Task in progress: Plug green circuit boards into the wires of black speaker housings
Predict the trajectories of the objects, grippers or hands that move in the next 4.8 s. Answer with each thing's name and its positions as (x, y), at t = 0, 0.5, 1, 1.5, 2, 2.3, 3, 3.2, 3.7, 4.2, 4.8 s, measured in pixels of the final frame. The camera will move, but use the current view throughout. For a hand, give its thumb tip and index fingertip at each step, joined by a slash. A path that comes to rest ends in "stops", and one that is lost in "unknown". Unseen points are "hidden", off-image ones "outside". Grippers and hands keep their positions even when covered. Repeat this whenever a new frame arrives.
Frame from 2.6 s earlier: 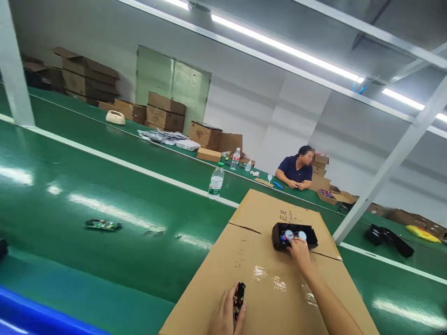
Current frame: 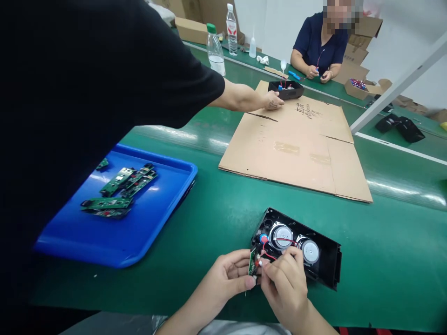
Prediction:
green circuit board: (252, 265) (254, 266) (259, 264) (251, 266) (272, 265) (274, 253) (279, 258) (279, 258) (274, 262) (272, 271) (283, 250)
left hand: (258, 282)/(264, 258) (259, 286)/(267, 259) (268, 284)/(270, 265) (263, 282)/(263, 264) (281, 273)/(278, 259) (283, 259)/(283, 245) (282, 259)/(290, 250) (283, 255)/(292, 247) (279, 260)/(290, 258) (275, 275)/(282, 266) (288, 256)/(292, 246)
right hand: (266, 268)/(259, 272) (268, 269)/(260, 272) (270, 269)/(262, 270) (310, 270)/(300, 258) (304, 263)/(297, 265) (299, 252)/(290, 255) (293, 257)/(287, 264) (293, 256)/(285, 261) (289, 256)/(280, 250) (275, 242)/(266, 241) (298, 259)/(289, 262)

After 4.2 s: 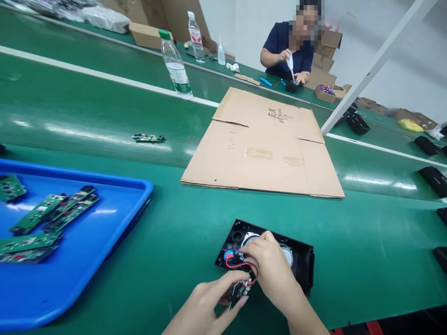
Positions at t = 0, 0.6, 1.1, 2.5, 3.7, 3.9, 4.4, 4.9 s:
green circuit board: (240, 291) (252, 264) (258, 260) (295, 265) hidden hidden hidden hidden
black speaker housing: (265, 255) (265, 255) (265, 255) (292, 251) (393, 252) stops
green circuit board: (149, 138) (149, 138) (149, 138) (149, 138) (205, 149) (211, 150) (214, 155) (214, 155)
left hand: (243, 294)/(252, 282) (258, 270)/(264, 257) (257, 264)/(267, 257) (222, 211)/(229, 209) unknown
right hand: (247, 255)/(236, 256) (270, 271)/(261, 276) (267, 271)/(260, 276) (300, 276)/(302, 239) (317, 221)/(318, 213) (293, 198)/(299, 187) (291, 194)/(298, 184) (291, 194)/(298, 184)

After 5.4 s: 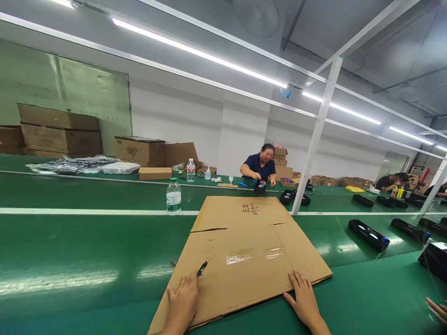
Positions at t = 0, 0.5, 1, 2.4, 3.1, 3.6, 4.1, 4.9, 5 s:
green circuit board: (201, 270) (204, 270) (202, 263) (187, 292) (178, 300) (192, 298) (205, 297) (201, 295) (201, 296)
black speaker housing: (260, 187) (260, 187) (260, 187) (229, 229) (230, 256) (384, 318) (395, 321) stops
left hand: (188, 287)/(196, 273) (190, 285)/(198, 273) (197, 277)/(202, 268) (199, 299)/(202, 297) (191, 300)/(193, 302) unknown
right hand: (284, 292)/(289, 274) (285, 293)/(289, 277) (287, 300)/(292, 282) (222, 251)/(225, 246) (246, 260)/(248, 257) (377, 312)/(380, 309) (314, 293)/(315, 280) (259, 305)/(267, 277) (259, 304)/(268, 277)

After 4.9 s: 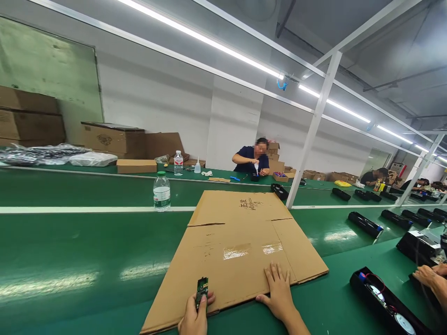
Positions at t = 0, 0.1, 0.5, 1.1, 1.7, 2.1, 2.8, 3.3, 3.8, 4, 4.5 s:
green circuit board: (202, 292) (201, 293) (201, 292) (201, 293) (202, 292) (202, 291) (201, 270) (207, 270) (191, 273) (190, 273) (165, 323)
black speaker housing: (254, 176) (254, 176) (254, 176) (254, 176) (254, 176) (254, 176) (254, 176) (248, 211) (238, 258) (233, 274) outside
left hand: (205, 295)/(208, 297) (204, 294)/(208, 296) (204, 295)/(207, 296) (205, 293)/(209, 296) (205, 295)/(208, 296) (204, 297)/(207, 298) (200, 281)/(205, 280) (203, 282)/(206, 275) (196, 277)/(197, 275) (197, 274)/(196, 273) (175, 314)/(175, 317)

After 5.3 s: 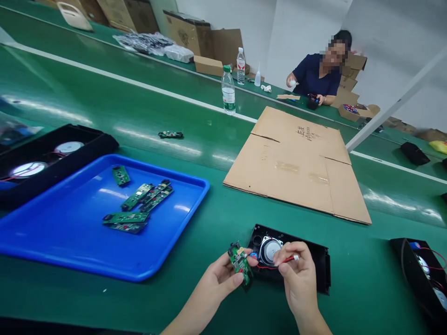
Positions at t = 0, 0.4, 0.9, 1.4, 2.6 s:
green circuit board: (241, 264) (243, 249) (248, 255) (250, 258) (246, 286)
left hand: (246, 272)/(249, 253) (243, 252)/(245, 245) (241, 260)/(250, 250) (242, 270)/(254, 251) (254, 292)/(254, 263)
right hand: (282, 263)/(285, 255) (261, 260)/(253, 267) (261, 259)/(254, 268) (262, 262)/(254, 275) (305, 274)/(290, 271)

